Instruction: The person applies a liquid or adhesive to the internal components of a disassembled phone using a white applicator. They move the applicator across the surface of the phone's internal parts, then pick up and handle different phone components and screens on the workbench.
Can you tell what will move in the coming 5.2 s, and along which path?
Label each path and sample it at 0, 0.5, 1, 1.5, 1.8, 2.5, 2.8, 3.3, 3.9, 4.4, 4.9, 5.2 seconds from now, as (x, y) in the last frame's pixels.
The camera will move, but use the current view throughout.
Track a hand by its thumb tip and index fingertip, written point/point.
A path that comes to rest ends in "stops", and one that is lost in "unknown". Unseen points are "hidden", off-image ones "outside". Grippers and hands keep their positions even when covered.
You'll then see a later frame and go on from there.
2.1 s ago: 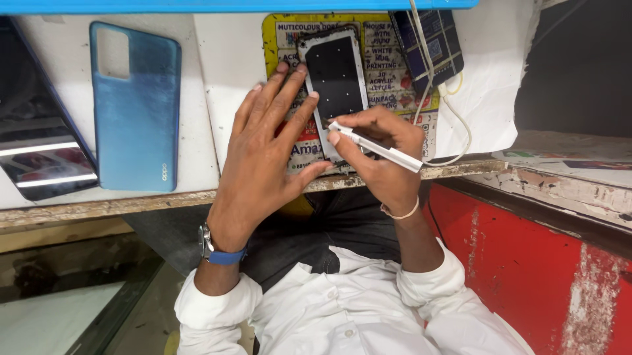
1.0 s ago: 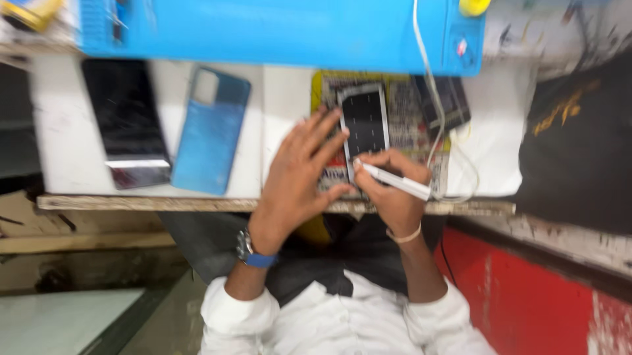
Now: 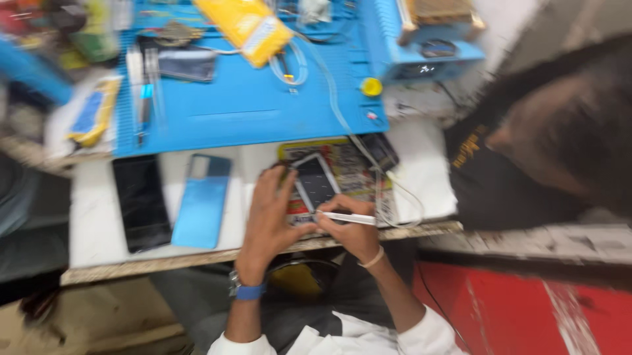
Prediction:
white craft knife: (347, 217) (346, 218) (343, 216) (341, 211) (343, 214) (335, 201) (339, 209) (338, 207) (331, 199) (343, 208) (428, 158) (406, 186)
black and silver phone frame: (320, 189) (320, 190) (316, 187) (316, 185) (317, 185) (314, 184) (315, 184) (315, 186) (304, 181) (315, 183) stops
right hand: (319, 215)/(323, 212) (319, 215)/(324, 213) (317, 211)/(321, 208) (315, 207)/(318, 203) (317, 211)/(321, 208) (311, 199)/(315, 196) (315, 206)/(318, 203) (314, 208)/(316, 204) (303, 199)/(306, 194) (318, 205)/(320, 201) (400, 140)/(403, 140) (380, 176)/(384, 173)

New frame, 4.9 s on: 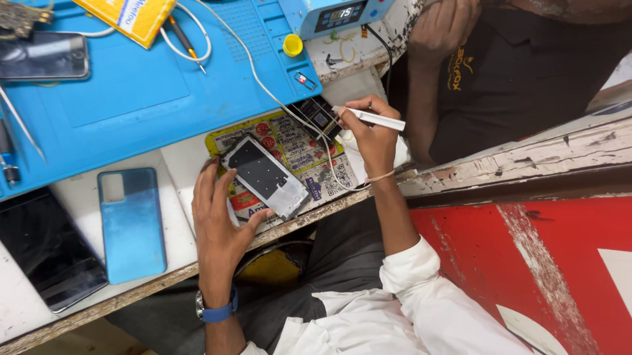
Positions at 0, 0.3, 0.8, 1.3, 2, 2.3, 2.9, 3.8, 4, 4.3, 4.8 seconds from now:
white craft knife: (371, 117) (356, 153) (345, 194) (316, 193) (293, 182) (278, 181) (279, 181) (280, 197) stops
black and silver phone frame: (266, 177) (265, 175) (261, 179) (275, 181) (278, 184) (276, 186) stops
left hand: (274, 215)/(233, 172) (272, 212)/(232, 172) (278, 215)/(222, 166) (257, 201)/(221, 173) (249, 207)/(223, 181) (249, 210)/(223, 182) (252, 212)/(222, 180) (250, 216)/(222, 179) (249, 217)/(221, 179) (248, 216)/(222, 179) (248, 215)/(218, 176)
right hand: (339, 104)/(342, 103) (327, 149)/(331, 144) (321, 198)/(320, 192) (293, 206)/(292, 197) (259, 187)/(263, 180) (247, 181)/(251, 175) (249, 182)/(253, 176) (250, 204)/(254, 198) (249, 204)/(253, 198) (248, 208)/(255, 203) (249, 210)/(252, 203)

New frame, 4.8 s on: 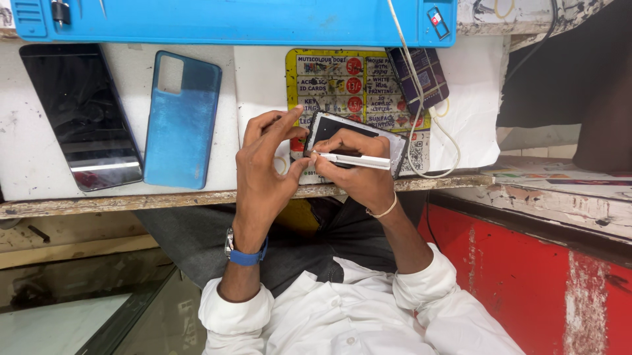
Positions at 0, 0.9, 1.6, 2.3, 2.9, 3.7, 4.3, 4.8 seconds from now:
white craft knife: (353, 160) (354, 159) (352, 151) (350, 134) (346, 138) (367, 147) (364, 158) (358, 160)
black and silver phone frame: (355, 145) (357, 146) (356, 144) (352, 132) (356, 138) (375, 152) (360, 150) (359, 147)
left hand: (312, 161)/(300, 105) (290, 152)/(302, 117) (302, 163)/(307, 121) (310, 159)/(302, 119) (305, 164)/(302, 142) (328, 170)/(325, 143) (319, 172)/(309, 134) (321, 171)/(311, 133)
right hand: (315, 156)/(320, 149) (317, 158)/(322, 151) (317, 153)/(320, 147) (316, 151)/(318, 146) (308, 147)/(313, 142) (340, 161)/(340, 153) (335, 163)/(332, 148) (323, 165)/(326, 152)

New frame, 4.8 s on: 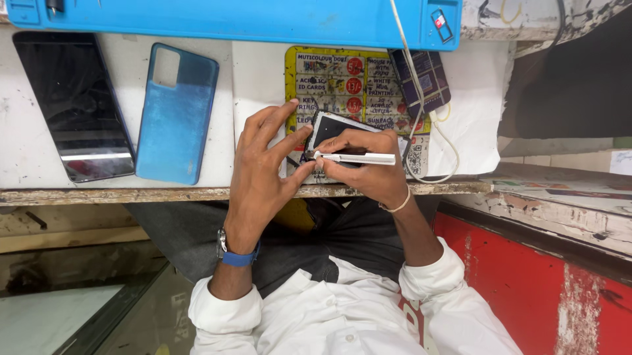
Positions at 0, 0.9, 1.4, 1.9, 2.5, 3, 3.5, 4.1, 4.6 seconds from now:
white craft knife: (355, 158) (357, 159) (363, 157) (363, 158) (368, 158) (369, 156) (496, 195) (387, 172) (352, 156)
left hand: (318, 168)/(309, 128) (314, 169)/(310, 134) (311, 170)/(314, 138) (281, 165)/(319, 135) (282, 163)/(321, 136) (287, 162)/(325, 137) (327, 164)/(327, 122) (326, 175)/(319, 101) (320, 181)/(309, 99)
right hand: (320, 161)/(323, 149) (319, 159)/(325, 152) (327, 160)/(333, 154) (326, 162)/(333, 155) (330, 162)/(335, 156) (337, 164)/(339, 155) (472, 164)/(493, 165) (357, 166)/(361, 150) (320, 148)/(322, 134)

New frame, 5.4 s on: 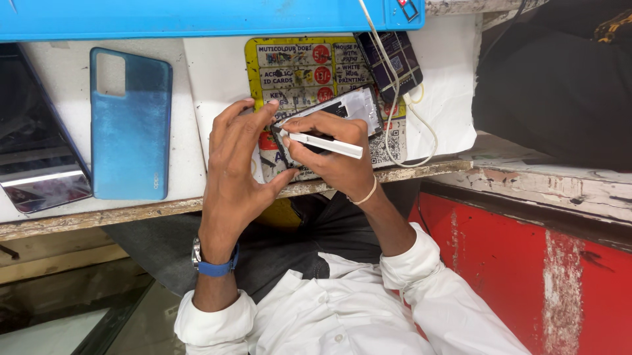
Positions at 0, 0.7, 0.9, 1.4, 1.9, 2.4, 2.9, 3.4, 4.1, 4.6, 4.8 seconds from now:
white craft knife: (323, 144) (323, 140) (322, 142) (320, 148) (341, 145) (385, 147) (370, 114) (370, 121) (381, 158) (368, 170) (369, 170)
black and silver phone frame: (327, 126) (329, 125) (329, 125) (325, 126) (330, 125) (327, 119) (310, 102) (312, 107) (322, 113) (317, 107) (316, 109)
left hand: (294, 175)/(275, 103) (296, 173)/(267, 103) (296, 173)/(265, 103) (294, 173)/(262, 102) (298, 174)/(267, 106) (309, 175)/(280, 124) (311, 176)/(293, 149) (321, 173)/(307, 156) (309, 164)/(311, 123) (287, 149)/(307, 126) (286, 150)/(308, 125)
right hand: (288, 140)/(288, 127) (288, 133)/(292, 122) (287, 134)/(292, 123) (285, 140)/(290, 129) (305, 131)/(312, 121) (355, 124)/(361, 115) (340, 107)/(344, 95) (338, 118)/(341, 104) (348, 154)/(352, 139) (330, 163)/(334, 155) (330, 162)/(333, 153)

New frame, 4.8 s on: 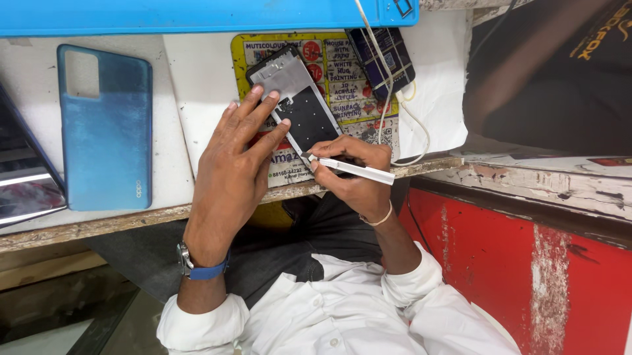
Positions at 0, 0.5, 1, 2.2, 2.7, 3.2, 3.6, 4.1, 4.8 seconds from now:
right hand: (314, 161)/(317, 151) (313, 163)/(317, 153) (313, 161)/(316, 151) (317, 164)/(320, 155) (318, 164)/(317, 154) (316, 165)/(320, 157) (322, 167)/(323, 157) (324, 172)/(323, 162) (323, 172)/(323, 161)

